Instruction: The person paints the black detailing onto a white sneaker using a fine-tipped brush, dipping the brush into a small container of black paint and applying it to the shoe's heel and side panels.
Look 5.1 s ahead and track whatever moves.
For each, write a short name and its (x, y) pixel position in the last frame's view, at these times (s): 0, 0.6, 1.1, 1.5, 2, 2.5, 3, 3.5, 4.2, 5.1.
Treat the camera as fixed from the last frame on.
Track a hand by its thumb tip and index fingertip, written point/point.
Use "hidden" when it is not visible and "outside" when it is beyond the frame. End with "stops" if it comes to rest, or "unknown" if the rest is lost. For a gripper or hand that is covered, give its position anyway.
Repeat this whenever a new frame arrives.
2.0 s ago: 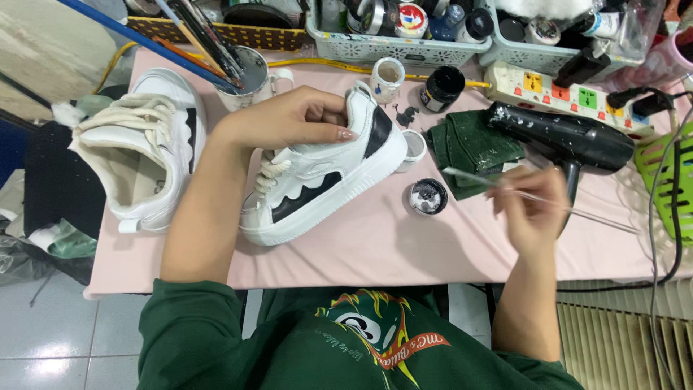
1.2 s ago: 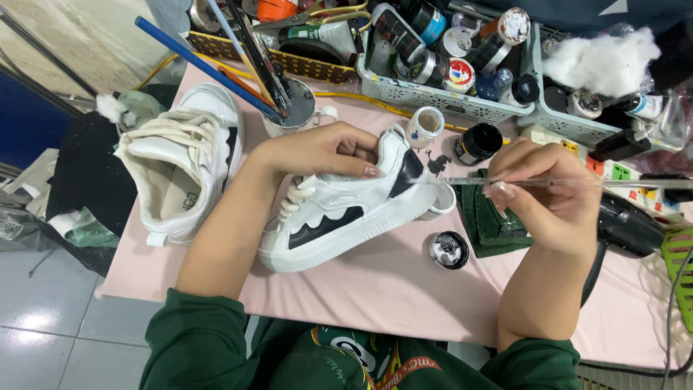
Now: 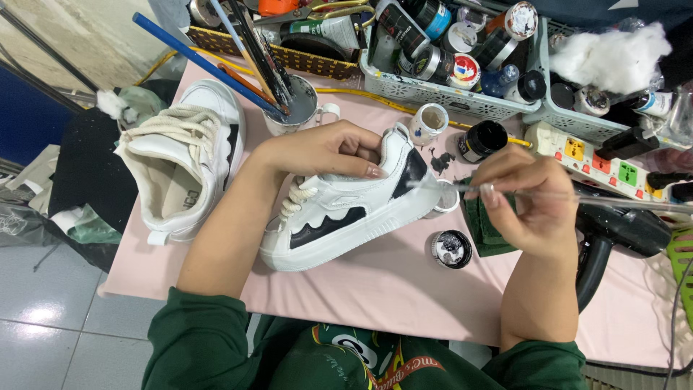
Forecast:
white sneaker with black panels: (349, 207) (349, 207) (350, 209) (350, 209) (348, 209) (360, 195) (386, 197) (375, 249) (392, 252) (385, 222)
thin clear-handled paintbrush: (554, 196) (559, 198) (573, 177) (573, 173) (554, 206) (655, 171) (609, 292) (499, 300) (493, 251) (443, 256)
left hand: (377, 177)/(392, 171) (377, 178)/(391, 174) (378, 179)/(392, 175) (379, 179)/(393, 175) (378, 180)/(390, 176) (365, 171)/(385, 153) (349, 297)/(322, 181) (372, 321)/(383, 261) (264, 317)/(294, 284) (349, 226)/(337, 212)
right hand: (488, 186)/(508, 184) (493, 191)/(513, 188) (499, 167)/(520, 167) (523, 160)/(540, 164) (512, 188)/(534, 189) (692, 191)/(664, 169) (501, 300)/(575, 294) (394, 324)/(482, 309) (408, 303)/(464, 256) (417, 277)/(440, 289)

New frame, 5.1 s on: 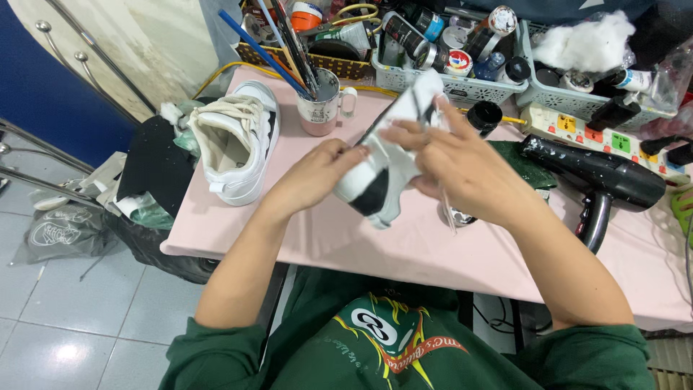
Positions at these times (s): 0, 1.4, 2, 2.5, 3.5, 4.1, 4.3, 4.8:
white sneaker with black panels: (392, 149) (407, 134) (408, 133) (407, 134) (406, 135) (407, 131) (409, 131) (399, 136)
thin clear-handled paintbrush: (435, 163) (487, 251) (483, 253) (481, 252) (486, 252) (490, 253) (493, 256) (578, 221)
left hand: (365, 155)/(355, 160) (377, 167)/(362, 174) (378, 166)/(361, 172) (376, 168)/(360, 173) (378, 170)/(359, 172) (381, 174)/(361, 165) (380, 177)/(361, 164) (371, 183)/(360, 170)
right hand: (419, 190)/(434, 181) (456, 238)/(472, 236) (453, 237)/(469, 237) (451, 236)/(466, 232) (456, 234)/(468, 231) (455, 236)/(472, 236) (456, 239)/(472, 238) (547, 205)/(551, 213)

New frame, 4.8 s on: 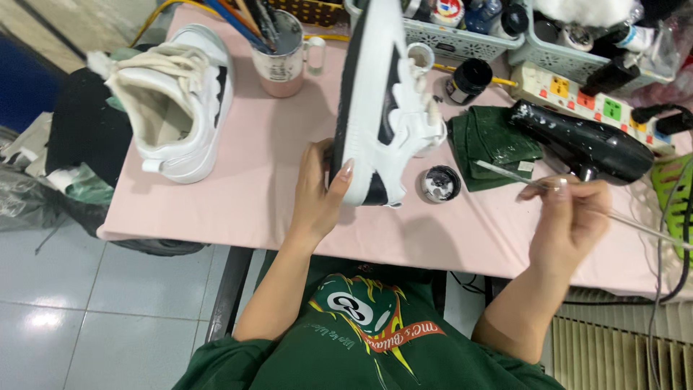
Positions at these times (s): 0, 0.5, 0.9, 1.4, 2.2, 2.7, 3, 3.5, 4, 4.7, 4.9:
white sneaker with black panels: (384, 103) (378, 115) (379, 116) (377, 117) (400, 119) (398, 118) (396, 117) stops
thin clear-handled paintbrush: (585, 206) (489, 203) (505, 198) (511, 204) (507, 255) (502, 258) (502, 256) (506, 256) (497, 258) (505, 261) (504, 257)
left hand: (352, 163)/(338, 145) (351, 170)/(338, 152) (350, 171)/(338, 154) (349, 172)/(337, 154) (368, 185)/(349, 156) (367, 185)/(347, 155) (366, 184)/(345, 155) stops
right hand: (551, 186)/(555, 196) (463, 190)/(469, 193) (480, 184)/(486, 190) (485, 189)/(489, 197) (468, 228)/(489, 231) (462, 231)/(480, 232) (461, 230)/(479, 232) (460, 226)/(479, 227) (456, 228)/(478, 229) (461, 229)/(480, 230) (467, 229)/(486, 231)

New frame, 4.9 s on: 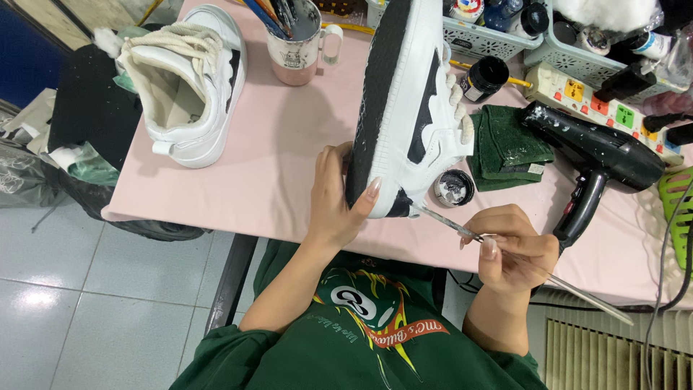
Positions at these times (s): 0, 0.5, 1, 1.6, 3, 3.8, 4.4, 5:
thin clear-handled paintbrush: (522, 263) (520, 266) (510, 261) (513, 250) (524, 256) (508, 264) (506, 266) (497, 270)
right hand: (484, 233)/(504, 235) (492, 241)/(509, 242) (493, 250)/(510, 248) (480, 230)/(505, 230) (476, 229)/(508, 233) (468, 242)/(491, 244) (471, 243)/(493, 245) (464, 245)/(485, 248)

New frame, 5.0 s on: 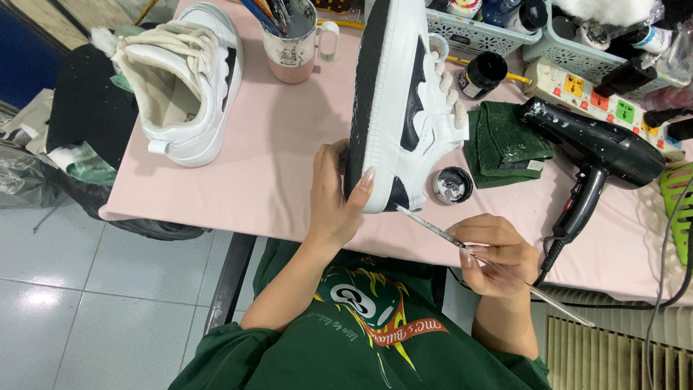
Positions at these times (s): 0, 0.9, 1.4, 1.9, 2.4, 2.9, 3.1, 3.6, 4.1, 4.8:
thin clear-handled paintbrush: (495, 266) (477, 268) (507, 274) (518, 280) (517, 285) (521, 287) (523, 288) (524, 288) (519, 288) (516, 283)
left hand: (374, 172)/(353, 146) (370, 169)/(356, 151) (372, 172)/(355, 147) (383, 189)/(356, 145) stops
right hand: (462, 242)/(483, 245) (446, 248)/(467, 249) (477, 253)/(505, 257) (476, 247)/(497, 250) (471, 248)/(496, 252) (471, 248)/(484, 255) (472, 246)/(487, 254) (476, 246)/(502, 252) (471, 247)/(491, 251) (470, 246)/(489, 252)

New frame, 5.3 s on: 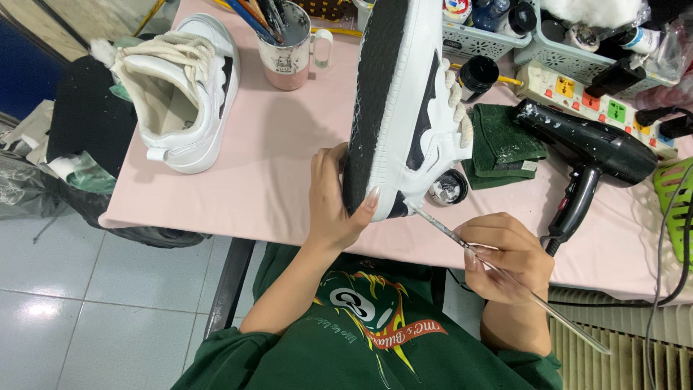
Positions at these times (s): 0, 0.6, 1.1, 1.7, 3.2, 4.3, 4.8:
white sneaker with black panels: (408, 112) (404, 110) (402, 108) (395, 106) (398, 107) stops
thin clear-handled paintbrush: (510, 280) (510, 283) (500, 283) (517, 286) (548, 265) (544, 262) (541, 267)
left hand: (380, 192)/(349, 148) (372, 187)/(350, 148) (373, 185)/(350, 147) (363, 182)/(351, 148) (373, 204)/(346, 149) stops
right hand: (466, 243)/(483, 248) (469, 250)/(494, 257) (460, 249)/(478, 252) (482, 254)/(508, 259) (485, 229)/(513, 231) (489, 225)/(514, 229) (485, 231)/(509, 234)

